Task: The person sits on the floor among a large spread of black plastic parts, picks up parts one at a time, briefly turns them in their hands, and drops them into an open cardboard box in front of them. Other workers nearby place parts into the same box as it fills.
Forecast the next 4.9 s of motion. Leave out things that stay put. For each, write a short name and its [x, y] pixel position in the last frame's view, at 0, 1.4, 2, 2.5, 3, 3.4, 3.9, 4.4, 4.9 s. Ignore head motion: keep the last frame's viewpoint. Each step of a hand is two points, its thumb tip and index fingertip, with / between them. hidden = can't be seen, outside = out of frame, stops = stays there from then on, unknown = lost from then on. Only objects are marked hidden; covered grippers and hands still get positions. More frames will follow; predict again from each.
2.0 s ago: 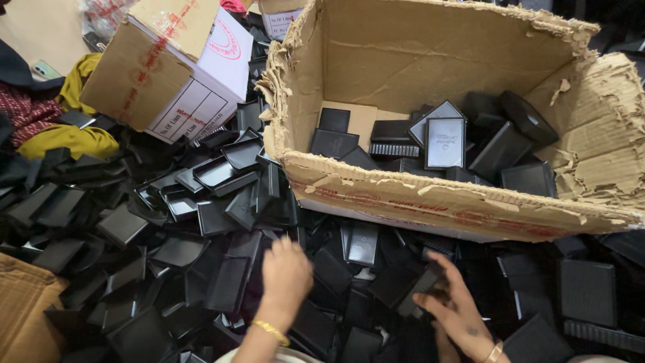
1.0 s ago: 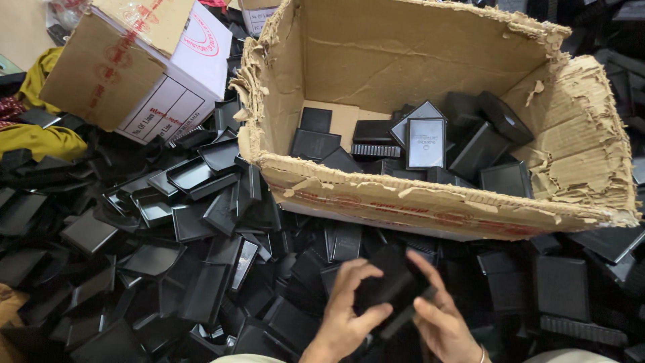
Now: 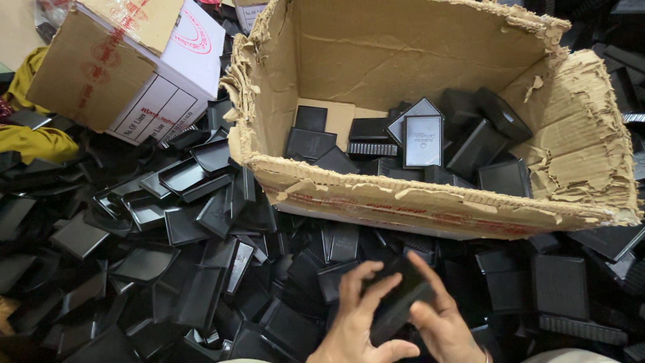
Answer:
black plastic case half: hidden [415, 306] [402, 313] [405, 307] [419, 299] [413, 301] [411, 290] [521, 99] [392, 138]
black plastic case lid: hidden hidden hidden [339, 255] [391, 301] [395, 303] hidden hidden hidden
left hand: [409, 347]/[390, 283] [351, 257]/[339, 240] [341, 278]/[329, 243] [355, 285]/[352, 262] [388, 334]/[398, 280] [405, 338]/[405, 285] [389, 300]/[380, 273] [307, 236]/[302, 224] [325, 281]/[328, 256]
right hand: [418, 304]/[414, 259] [405, 322]/[414, 284] [418, 303]/[420, 271] [416, 305]/[418, 272] [421, 313]/[419, 263] [435, 299]/[430, 259] [424, 297]/[424, 272] [497, 216]/[526, 207] [381, 326]/[380, 306]

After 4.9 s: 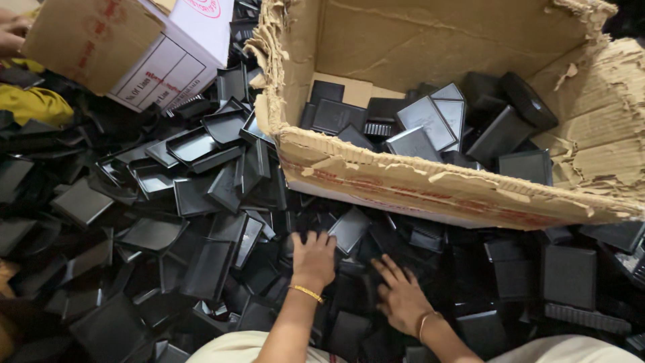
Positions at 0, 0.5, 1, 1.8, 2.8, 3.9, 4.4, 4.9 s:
black plastic case half: hidden [399, 309] [396, 302] [421, 276] [411, 270] [419, 272] [434, 262] [616, 64]
black plastic case lid: hidden hidden [308, 230] [400, 276] [403, 270] hidden hidden hidden
left hand: [327, 262]/[332, 238] [321, 240]/[325, 231] [321, 249]/[323, 241] [413, 295]/[402, 271] [405, 282]/[396, 255] [419, 314]/[418, 260] [407, 274]/[410, 248] [323, 229]/[328, 221]
right hand: [381, 308]/[381, 289] [393, 309]/[398, 266] [399, 296]/[400, 267] [426, 276]/[420, 253] [431, 270]/[418, 258] [436, 286]/[439, 244] [457, 272]/[461, 244] [529, 199]/[533, 187]

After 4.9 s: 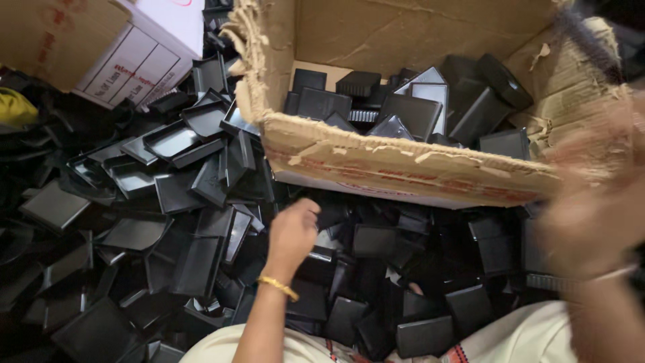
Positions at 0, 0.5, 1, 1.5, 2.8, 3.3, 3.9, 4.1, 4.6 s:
black plastic case half: [584, 42] [541, 92] stops
black plastic case half: hidden [379, 243] [436, 258] [433, 271] [437, 256] [439, 242] [540, 28] [533, 52] [533, 52]
black plastic case lid: hidden hidden [347, 237] [419, 270] [417, 261] hidden hidden hidden hidden
left hand: [311, 219]/[316, 210] [325, 268]/[335, 248] [368, 266]/[357, 242] [397, 262]/[409, 243] [426, 294]/[430, 262] [415, 261]/[411, 233] [365, 273]/[349, 245] [356, 284]/[349, 248] [336, 212]/[308, 210]
right hand: [509, 175]/[512, 163] [381, 291]/[369, 275] [480, 240]/[436, 232] [468, 246]/[425, 244] [474, 253]/[437, 227] [447, 257]/[445, 231] [421, 241]/[423, 233] [399, 263]/[396, 237] [366, 256]/[341, 232]

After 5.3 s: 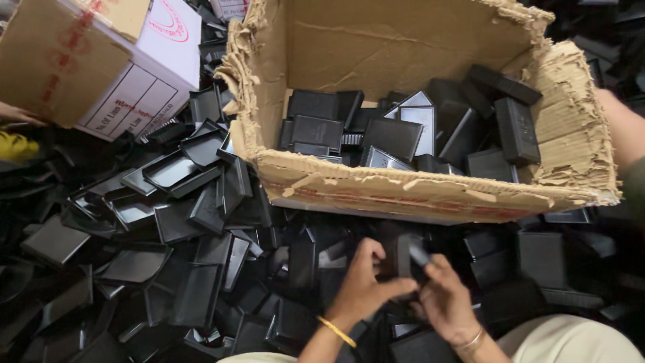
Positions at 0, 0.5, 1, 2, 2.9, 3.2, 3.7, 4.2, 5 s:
black plastic case half: [395, 258] [408, 264] [404, 269] [424, 251] [421, 97] stops
black plastic case lid: [421, 260] [420, 266] [414, 274] hidden hidden hidden hidden hidden hidden
black plastic case half: hidden hidden hidden hidden [468, 328] [468, 328] [415, 341] [458, 291] [457, 286]
black plastic case lid: hidden hidden hidden hidden hidden hidden [338, 254] [335, 253] [417, 286]
left hand: [410, 281]/[381, 257] [421, 299]/[392, 254] [409, 305]/[390, 262] [406, 280]/[399, 248] [418, 321]/[416, 309] outside/[440, 337] [377, 295]/[376, 272] [367, 268]/[365, 257] [435, 328]/[433, 281]
right hand: [435, 265]/[431, 261] [435, 299]/[440, 285] [420, 317]/[428, 297] [441, 266]/[435, 234] [490, 287]/[475, 259] [494, 321]/[494, 295] [433, 333]/[448, 290] [457, 286]/[447, 254] [444, 305]/[438, 255]

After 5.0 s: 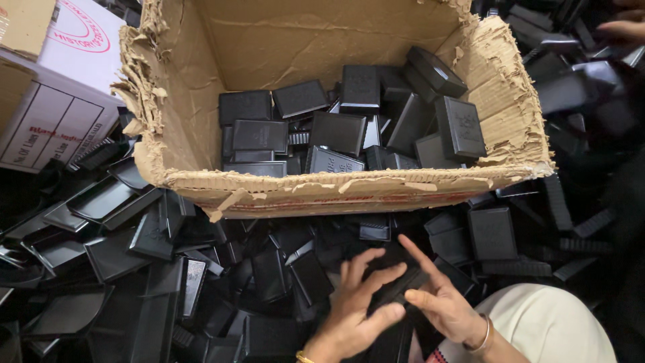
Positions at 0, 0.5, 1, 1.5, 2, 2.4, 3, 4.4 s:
black plastic case half: [398, 285] [410, 278] [472, 56] [434, 147] stops
black plastic case half: hidden hidden hidden [412, 263] [400, 256] [403, 253] [383, 284] [402, 280]
black plastic case lid: hidden hidden hidden hidden [342, 270] [340, 262] [370, 292] hidden
left hand: [403, 317]/[397, 271] [368, 281]/[359, 255] [408, 356]/[385, 293] [363, 286]/[354, 269] [378, 282]/[364, 261] [376, 275]/[348, 252] [375, 321]/[367, 272] [359, 294]/[352, 260]
right hand: [411, 293]/[402, 242] [450, 274]/[444, 252] [415, 288]/[411, 258] [429, 254]/[433, 245] [433, 267]/[420, 225] [434, 254]/[424, 226] [410, 287]/[390, 244] [445, 276]/[435, 252]

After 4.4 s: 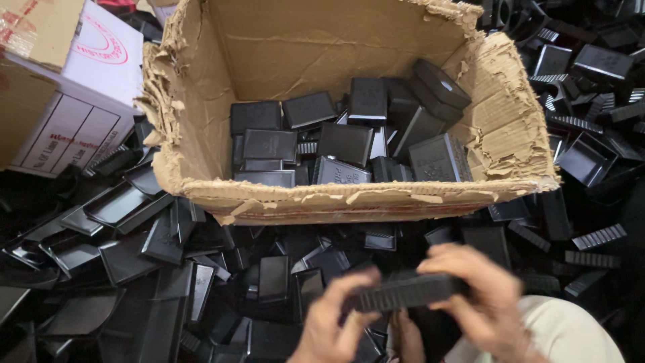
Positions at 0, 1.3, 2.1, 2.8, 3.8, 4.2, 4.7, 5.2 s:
black plastic case half: [406, 291] [388, 136] stops
black plastic case half: hidden [407, 286] [387, 299] [391, 280] [486, 73] stops
black plastic case lid: hidden [343, 263] [372, 294] hidden hidden hidden hidden hidden
black plastic case half: hidden hidden hidden hidden hidden [365, 270] [375, 279] [385, 261]
black plastic case lid: hidden hidden hidden hidden [292, 259] [306, 256] [354, 285] hidden
left hand: [364, 304]/[356, 271] [377, 282]/[361, 271] [400, 327]/[372, 282] [376, 309]/[364, 276] [314, 274]/[272, 237] [325, 274]/[294, 230] [371, 316]/[360, 266] [364, 286]/[354, 258]
right hand: [449, 289]/[439, 264] [400, 277]/[413, 257] [410, 294]/[389, 261] [417, 281]/[398, 248] [339, 304]/[355, 279] [365, 295]/[364, 269] [381, 307]/[386, 241] [404, 265]/[402, 239]

